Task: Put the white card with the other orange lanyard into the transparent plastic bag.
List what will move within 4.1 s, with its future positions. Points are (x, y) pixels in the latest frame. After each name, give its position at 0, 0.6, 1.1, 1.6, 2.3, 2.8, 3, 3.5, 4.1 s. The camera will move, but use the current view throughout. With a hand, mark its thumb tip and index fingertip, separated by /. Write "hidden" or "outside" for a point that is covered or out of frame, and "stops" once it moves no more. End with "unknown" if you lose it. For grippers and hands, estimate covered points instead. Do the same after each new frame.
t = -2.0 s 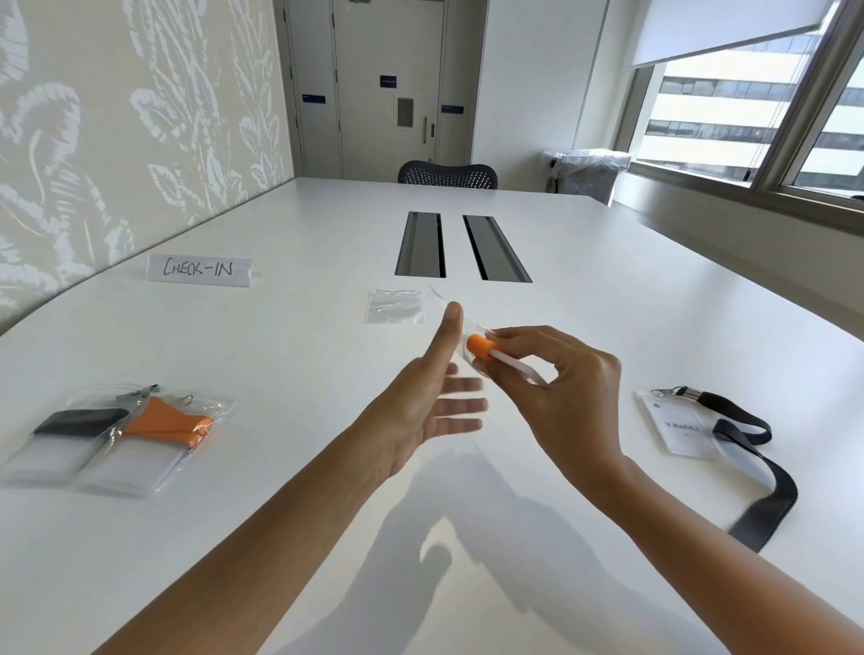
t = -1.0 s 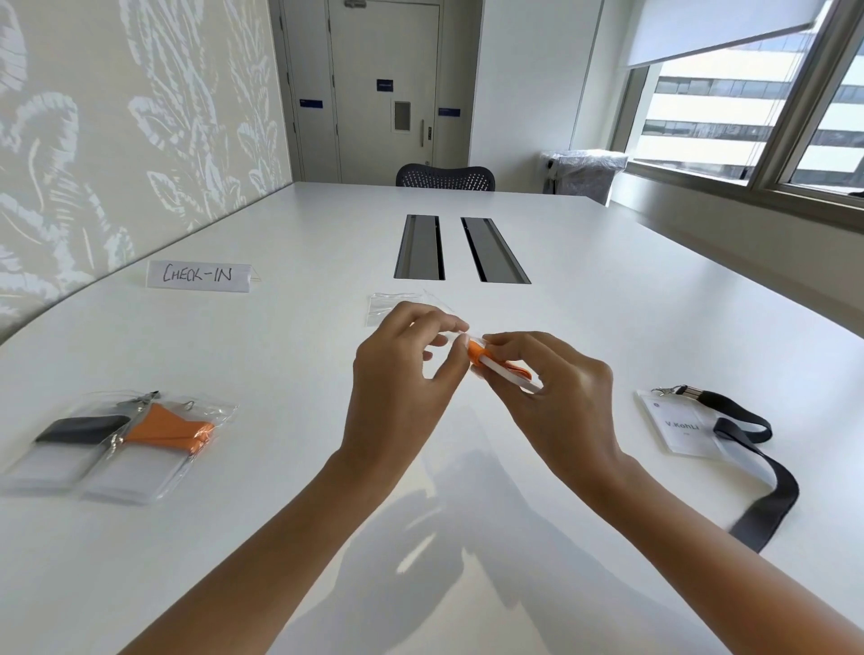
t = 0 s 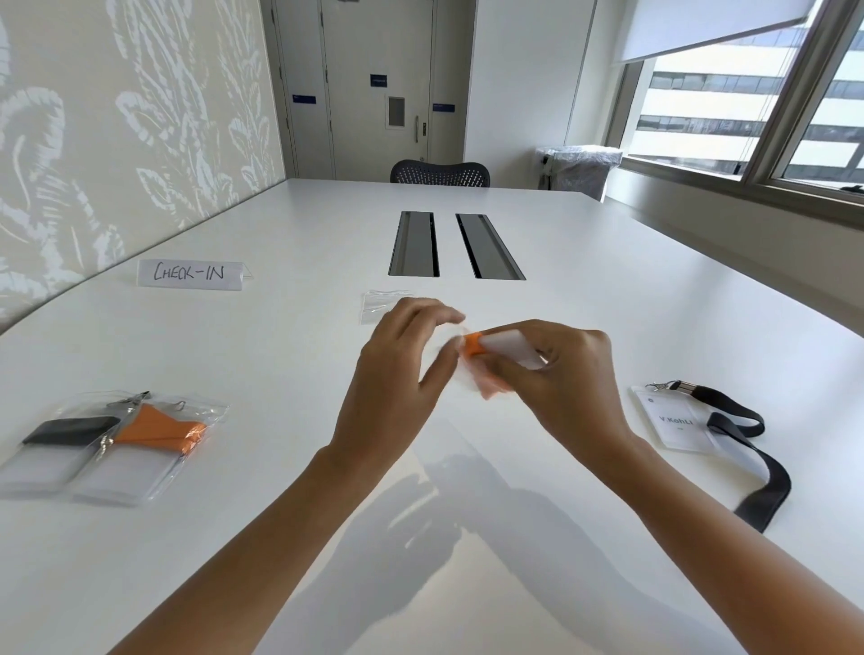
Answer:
white card with orange lanyard: (497, 357) (498, 357) (492, 366) (483, 370) (470, 385) (459, 406) (456, 410) (470, 411) (485, 398)
transparent plastic bag: (477, 365) (477, 363) (476, 368) (468, 375) (463, 388) (456, 405) (455, 406) (467, 407) (481, 393)
left hand: (461, 338)/(460, 314) (515, 402)/(466, 311) (474, 346)/(474, 309) (453, 338)/(452, 333) (440, 326)/(436, 336) (454, 336)/(450, 346) (446, 331)/(440, 342) (453, 339)/(447, 349) (411, 339)/(430, 354)
right hand: (477, 348)/(479, 353) (482, 340)/(500, 351) (483, 351)/(484, 344) (476, 358)/(473, 345) (490, 353)/(459, 348) (478, 376)/(479, 372) (466, 364)/(466, 368) (484, 371)/(482, 364) (500, 361)/(493, 337)

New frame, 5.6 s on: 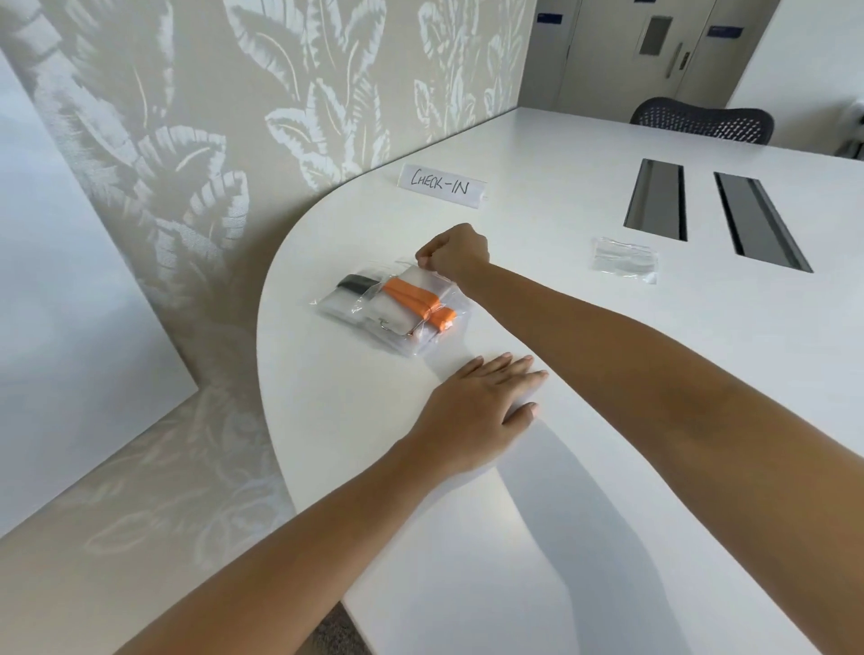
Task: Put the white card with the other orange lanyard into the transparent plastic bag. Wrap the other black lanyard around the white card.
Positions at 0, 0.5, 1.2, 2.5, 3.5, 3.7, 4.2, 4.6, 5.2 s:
white card with black lanyard: outside outside outside outside outside outside (809, 273) (771, 307) (777, 285)
left hand: (531, 397)/(544, 364) (528, 398)/(542, 363) (693, 440)/(713, 428) (793, 419)/(853, 411) (801, 299)/(829, 339) (787, 292)/(824, 331) (783, 257)/(809, 302) (767, 247)/(799, 246) (693, 310)/(728, 276)
right hand: (433, 267)/(419, 259) (485, 265)/(476, 261) (834, 426)/(821, 415) outside outside outside (827, 313)/(804, 274) (796, 321)/(769, 316) (815, 306)/(808, 297)

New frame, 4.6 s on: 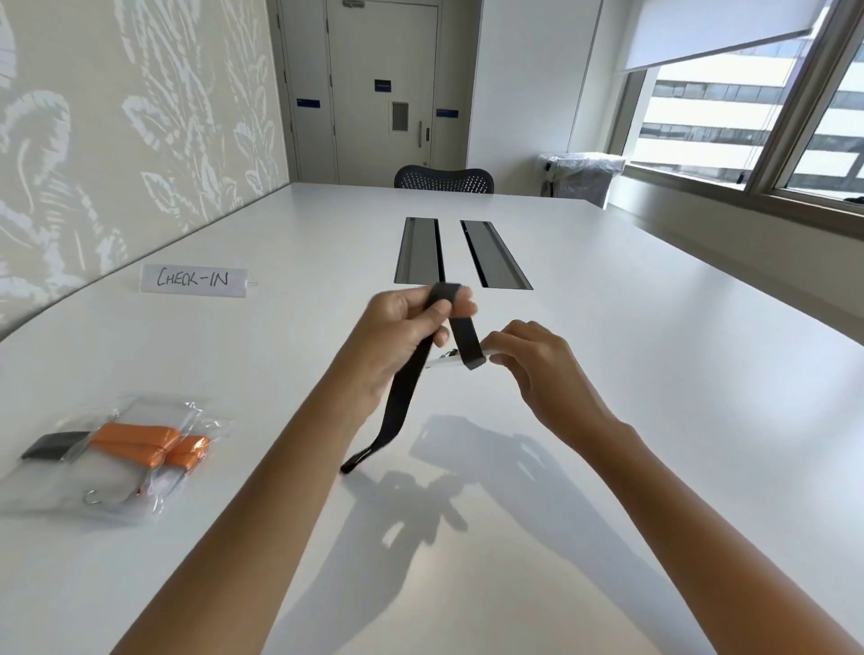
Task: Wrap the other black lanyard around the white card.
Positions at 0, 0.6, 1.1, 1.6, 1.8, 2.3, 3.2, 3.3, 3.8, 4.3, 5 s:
white card with black lanyard: (470, 354) (468, 334) (515, 286) (548, 289) (550, 296) (524, 336) (479, 363) (478, 356) (490, 307) (527, 284) (556, 286)
left hand: (447, 307)/(470, 300) (428, 366)/(441, 331) (490, 385)/(485, 355) (465, 371)/(467, 369) (466, 360)/(470, 361) (448, 297)/(460, 320) (445, 334)/(469, 306) (434, 343)/(468, 308) (462, 333)/(446, 312) (484, 339)/(482, 337) (488, 335)/(467, 340)
right hand: (499, 353)/(481, 355) (498, 343)/(492, 337) (538, 304)/(530, 298) (564, 303)/(560, 299) (570, 308)/(561, 308) (544, 343)/(532, 339) (513, 368)/(502, 368) (514, 362)/(501, 361) (520, 322)/(503, 318) (548, 299)/(535, 296) (571, 298)/(560, 294)

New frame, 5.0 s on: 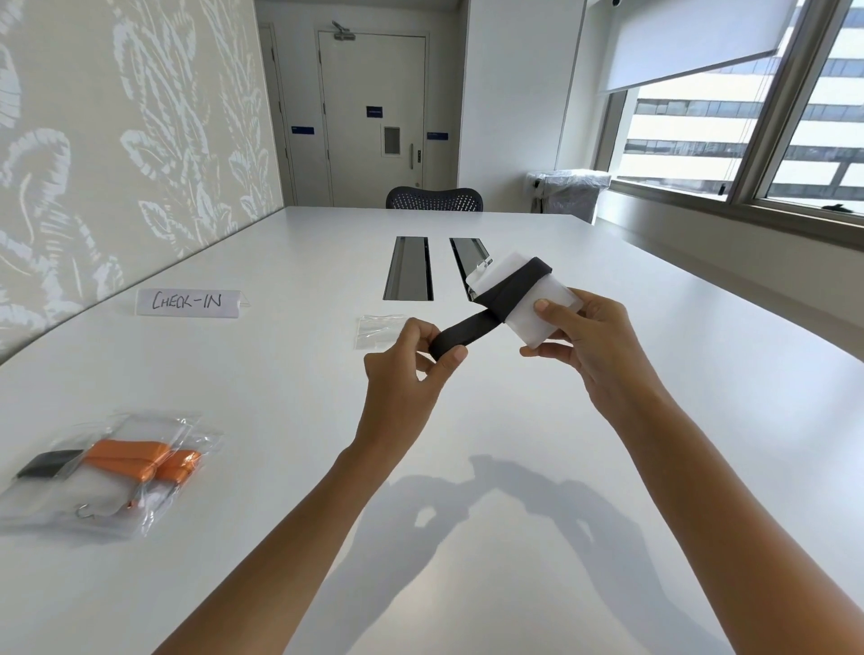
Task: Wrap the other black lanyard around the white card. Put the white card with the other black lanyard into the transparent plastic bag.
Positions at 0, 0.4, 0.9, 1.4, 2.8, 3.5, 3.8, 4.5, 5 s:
white card with black lanyard: (524, 296) (508, 320) (472, 376) (465, 385) (495, 446) (495, 495) (508, 508) stops
left hand: (461, 344)/(442, 349) (471, 338)/(473, 339) (464, 355)/(458, 344) (459, 348)/(428, 338) (379, 432)/(387, 413) (390, 461)/(387, 426) (391, 462)/(387, 426) (395, 467)/(375, 417) (394, 468)/(374, 418)
right hand: (539, 307)/(531, 303) (524, 333)/(518, 326) (490, 380)/(480, 382) (484, 386)/(478, 392) (494, 454)/(491, 445) (520, 500)/(499, 510) (493, 404)/(474, 405) (410, 311)/(397, 309) (396, 316)/(389, 312)

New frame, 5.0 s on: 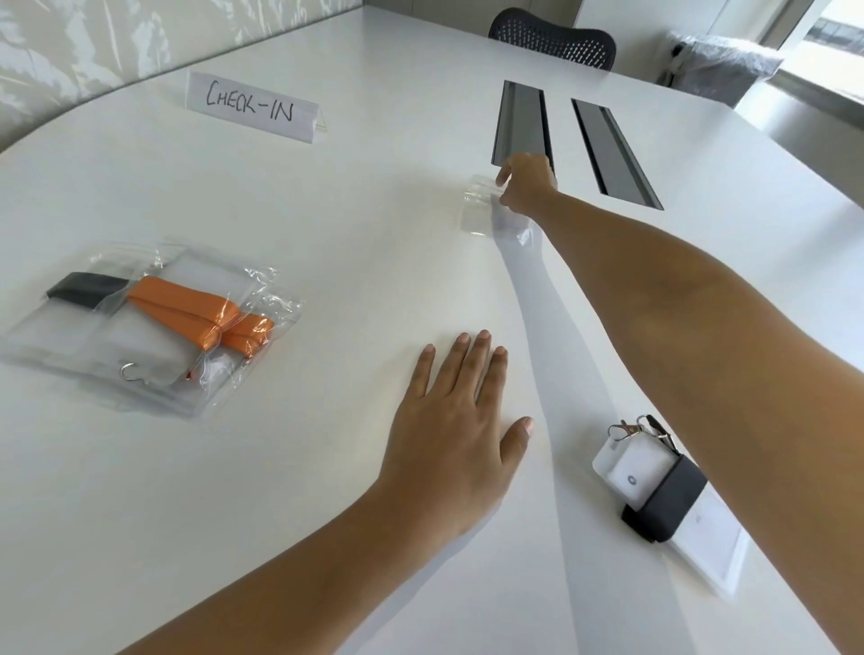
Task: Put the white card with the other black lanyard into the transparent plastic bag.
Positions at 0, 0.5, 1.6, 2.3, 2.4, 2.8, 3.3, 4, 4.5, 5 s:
white card with black lanyard: (672, 502) (672, 502) (672, 502) (672, 502) (672, 502) (673, 503) (694, 492) outside (848, 390) (824, 387)
transparent plastic bag: (494, 212) (505, 227) outside (860, 408) (831, 393) (699, 351) (678, 335) (712, 370) (732, 389) (774, 401)
left hand: (526, 411)/(503, 333) (521, 407)/(501, 334) (815, 487)/(756, 269) (816, 441)/(755, 246) (783, 425)/(735, 239) (673, 384)/(638, 234) (659, 370)/(612, 214) (687, 415)/(652, 246) (702, 434)/(676, 263) (728, 395)/(718, 279)
right hand: (515, 190)/(505, 183) (564, 205)/(553, 205) (764, 395)/(783, 393) (771, 343)/(775, 341) (779, 332)/(777, 341) (663, 489)/(689, 439) (666, 490)/(688, 449) (842, 341)/(859, 326) (783, 369)/(807, 354) (775, 370)/(797, 359)

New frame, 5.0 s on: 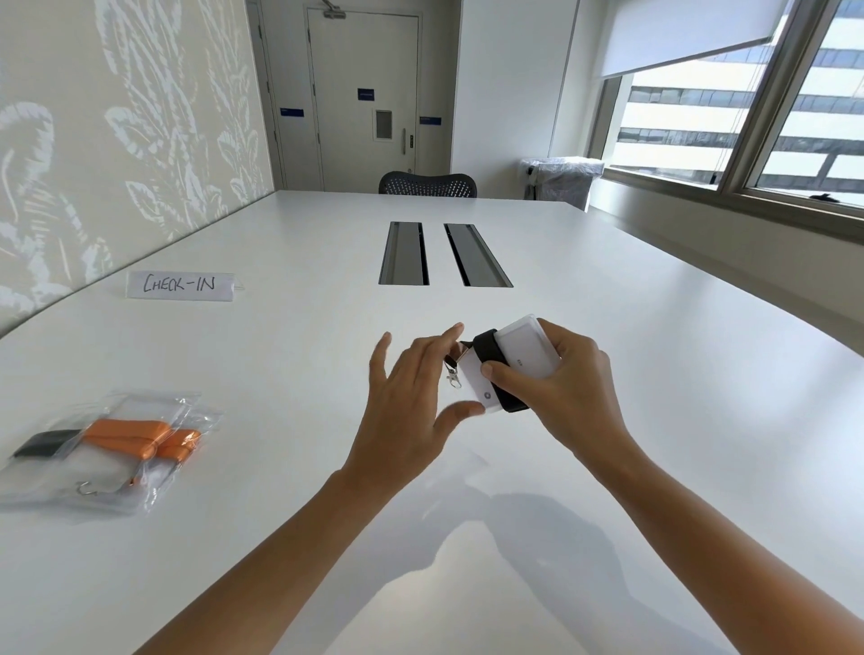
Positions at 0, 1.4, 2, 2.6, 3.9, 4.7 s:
white card with black lanyard: (508, 367) (492, 369) (493, 409) (501, 386) (508, 387) (488, 369)
transparent plastic bag: (458, 378) (443, 374) (438, 417) (450, 383) (426, 375) (443, 370)
left hand: (479, 389)/(455, 326) (427, 345)/(438, 336) (444, 368)/(459, 362) (465, 357)/(447, 349) (483, 390)/(473, 401) (463, 362)/(436, 389)
right hand: (493, 367)/(503, 358) (480, 382)/(494, 374) (473, 407)/(472, 395) (484, 370)/(480, 359) (488, 388)/(483, 377) (475, 377)/(502, 393)

